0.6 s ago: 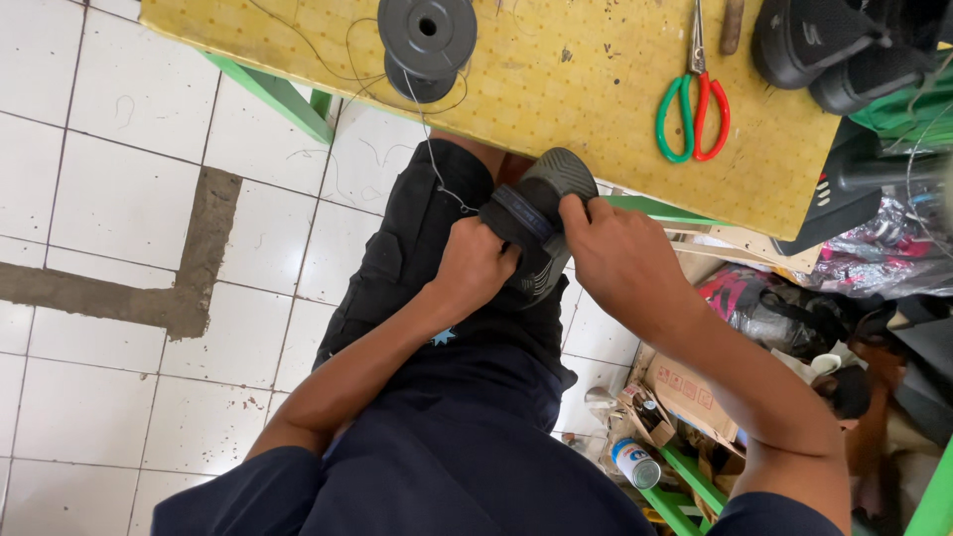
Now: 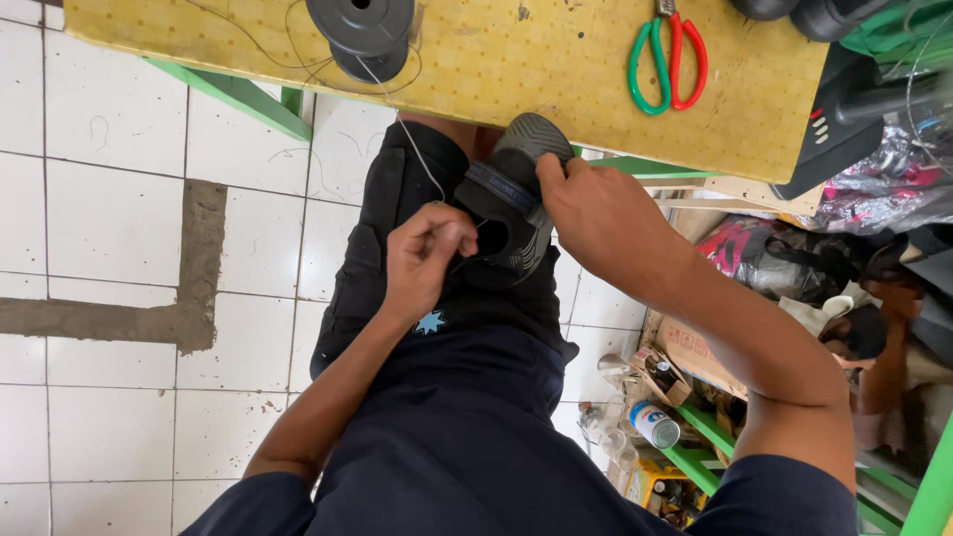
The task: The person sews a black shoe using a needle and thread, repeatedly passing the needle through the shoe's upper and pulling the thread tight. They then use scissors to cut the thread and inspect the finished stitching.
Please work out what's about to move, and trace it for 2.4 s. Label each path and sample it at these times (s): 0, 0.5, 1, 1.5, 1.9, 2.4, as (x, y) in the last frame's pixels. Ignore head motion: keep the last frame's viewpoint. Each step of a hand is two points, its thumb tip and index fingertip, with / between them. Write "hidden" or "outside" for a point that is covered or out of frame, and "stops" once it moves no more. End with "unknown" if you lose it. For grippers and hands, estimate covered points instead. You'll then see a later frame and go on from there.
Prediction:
sewing awl needle with dark handle: hidden hidden hidden (612, 249) (608, 243) (665, 265)
left hand: (463, 230)/(473, 242) (493, 220)/(492, 247) (490, 225)/(470, 236) (486, 215)/(483, 245) (485, 210)/(477, 240) (484, 204)/(477, 228)
right hand: (578, 203)/(569, 205) (573, 204)/(565, 205) (607, 201)/(578, 191) (633, 216)/(619, 229) (621, 198)/(605, 215) (628, 271)/(670, 166)

